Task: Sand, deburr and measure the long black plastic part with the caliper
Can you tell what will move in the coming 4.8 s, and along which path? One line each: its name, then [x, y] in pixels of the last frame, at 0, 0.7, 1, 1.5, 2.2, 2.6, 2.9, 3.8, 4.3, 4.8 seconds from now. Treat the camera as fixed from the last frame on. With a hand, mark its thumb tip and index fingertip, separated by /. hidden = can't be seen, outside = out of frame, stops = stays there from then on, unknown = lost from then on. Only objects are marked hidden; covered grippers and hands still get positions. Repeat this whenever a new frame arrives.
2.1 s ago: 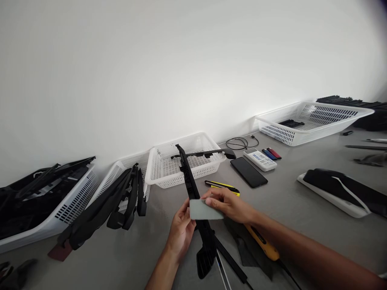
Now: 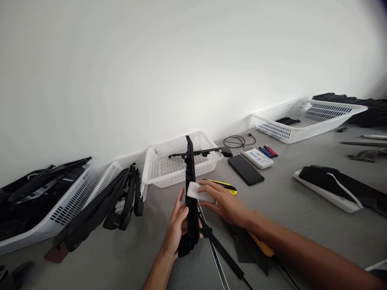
long black plastic part: [191, 193] [182, 190] [181, 188] [186, 184] [188, 183] [188, 181] [185, 181] [179, 185] [184, 186] [185, 188]
white and grey sanding sponge: [201, 193] [204, 212] [203, 214] [203, 203] [204, 197] [206, 198] [205, 204] [200, 211] [204, 200] [194, 227]
left hand: [188, 204]/[182, 189] [186, 201]/[191, 208] [188, 202]/[189, 204] [190, 204]/[196, 204] [186, 202]/[200, 212] [182, 201]/[198, 202] [178, 202]/[194, 202] [183, 204]/[191, 201] [187, 205]/[199, 206] [182, 201]/[196, 206]
right hand: [202, 203]/[197, 196] [215, 219]/[200, 215] [216, 222]/[199, 217] [205, 212]/[192, 201] [205, 206]/[197, 193] [210, 208]/[196, 198] [210, 216]/[193, 205] [206, 218]/[191, 212] [209, 216]/[193, 210] [192, 220]/[192, 221]

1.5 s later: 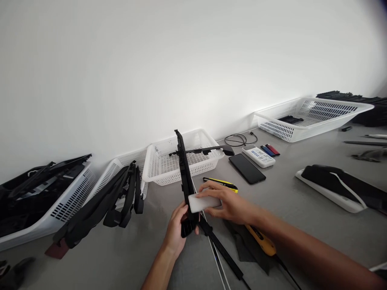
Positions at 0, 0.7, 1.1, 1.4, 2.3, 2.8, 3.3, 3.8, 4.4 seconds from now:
long black plastic part: [187, 182] [189, 181] [189, 179] [185, 180] [180, 183] [185, 185] [185, 187] [181, 185] [178, 185]
white and grey sanding sponge: [204, 201] [205, 196] [207, 196] [205, 202] [201, 209] [205, 199] [195, 225] [202, 210] [198, 201]
left hand: [190, 203]/[196, 203] [186, 200]/[201, 210] [183, 200]/[199, 200] [179, 200]/[195, 200] [184, 202]/[192, 199] [188, 203]/[200, 205] [182, 199]/[197, 205] [177, 200]/[196, 213] [175, 202]/[194, 211]
right hand: [205, 211]/[193, 199] [206, 204]/[197, 192] [211, 206]/[196, 197] [211, 215]/[194, 204] [206, 217]/[192, 211] [210, 215]/[194, 209] [192, 219]/[192, 220] [198, 192]/[208, 195] [190, 193]/[199, 198]

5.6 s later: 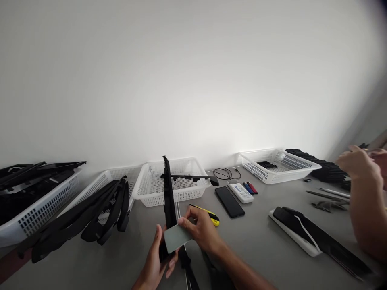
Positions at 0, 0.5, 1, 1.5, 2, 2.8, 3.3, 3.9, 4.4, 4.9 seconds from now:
long black plastic part: [169, 207] [175, 206] [178, 207] [181, 213] [177, 210] [175, 208] [170, 208] [176, 207] [174, 207] [177, 214]
white and grey sanding sponge: [178, 236] [179, 231] [180, 217] [192, 204] [194, 209] [188, 239] [188, 242] [191, 243] [197, 237] [180, 263]
left hand: [166, 225]/[179, 244] [166, 228]/[182, 254] [169, 228]/[182, 242] [184, 237]/[189, 233] [181, 235]/[187, 230] [172, 233]/[185, 230] [161, 229]/[183, 227] [167, 233]/[188, 229] [167, 231]/[186, 232] [165, 230]/[186, 233]
right hand: [184, 212]/[189, 221] [183, 210]/[187, 219] [181, 204]/[184, 212] [191, 195]/[194, 204] [193, 200]/[197, 210] [188, 220]/[193, 229] [192, 225]/[195, 235] [190, 232]/[193, 243] [198, 222]/[201, 230] [185, 269]/[177, 271]

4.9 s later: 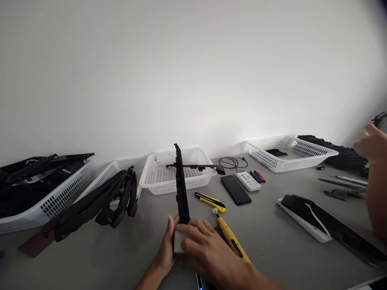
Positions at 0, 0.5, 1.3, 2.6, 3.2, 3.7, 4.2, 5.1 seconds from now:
long black plastic part: [182, 199] [184, 194] [190, 196] [193, 220] [194, 224] [187, 231] [190, 223] [188, 225]
white and grey sanding sponge: [187, 242] [200, 222] [207, 197] [195, 228] [210, 203] [192, 219] [209, 201] [204, 213]
left hand: [172, 213]/[192, 217] [177, 215]/[195, 219] [194, 225]/[200, 218] [198, 242]/[201, 219] [196, 232]/[200, 216] [190, 232]/[193, 227] [191, 227]/[194, 219] [190, 239]/[192, 208]
right hand: [191, 248]/[184, 249] [213, 228]/[195, 227] [211, 210]/[198, 205] [199, 214]/[203, 217] [207, 198]/[208, 202] [199, 229]/[189, 226] [214, 217]/[202, 218] [207, 202]/[205, 203]

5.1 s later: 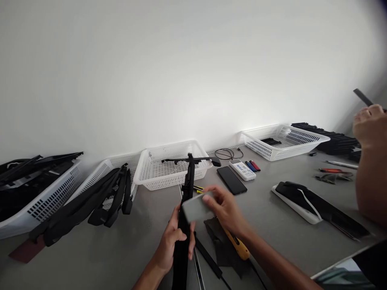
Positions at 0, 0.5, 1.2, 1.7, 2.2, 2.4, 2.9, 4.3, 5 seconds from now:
long black plastic part: [184, 219] [186, 218] [189, 223] [183, 231] [182, 233] [182, 232] [181, 232] [176, 236] [182, 234]
white and grey sanding sponge: [198, 206] [205, 192] [206, 193] [194, 213] [189, 224] [200, 201] [201, 203] [196, 200] [188, 203]
yellow rotary tool: [235, 238] [235, 238] [235, 238] [235, 238] [235, 238] [235, 238] [235, 238] [235, 238] [256, 232]
left hand: [186, 233]/[187, 202] [184, 216]/[188, 219] [188, 219]/[193, 208] [181, 217]/[189, 207] [174, 211]/[188, 205] [175, 210]/[188, 206] [168, 211]/[186, 206] [176, 211]/[179, 201] [177, 208]/[163, 190]
right hand: [201, 195]/[200, 196] [207, 189]/[205, 186] [218, 199]/[212, 199] [208, 210]/[199, 211] [203, 209]/[195, 215] [200, 209]/[197, 210] [194, 207]/[199, 212] [203, 196]/[206, 187] [244, 256]/[229, 220]

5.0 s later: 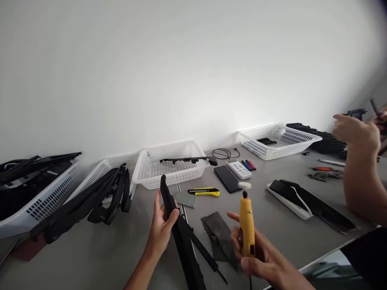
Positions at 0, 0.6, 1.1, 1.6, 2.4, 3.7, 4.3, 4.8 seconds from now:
long black plastic part: [180, 231] [181, 222] [164, 209] [173, 206] [173, 204] [181, 212] [183, 210] [187, 210]
yellow rotary tool: [247, 224] [196, 231] [193, 264] [192, 245] [195, 237] [194, 230] [194, 213] [200, 189]
left hand: [176, 206]/[162, 189] [172, 211]/[179, 200] [156, 203]/[168, 195] [166, 206]/[173, 195] [167, 208]/[174, 196] [173, 212]/[180, 205] [176, 215]/[187, 208] [180, 218]/[192, 210]
right hand: [239, 251]/[226, 218] [185, 248]/[193, 255] [191, 273]/[200, 278] [193, 258]/[202, 267] [201, 247]/[213, 259] [187, 228]/[192, 240] [189, 199]/[199, 219] [196, 173]/[206, 192]

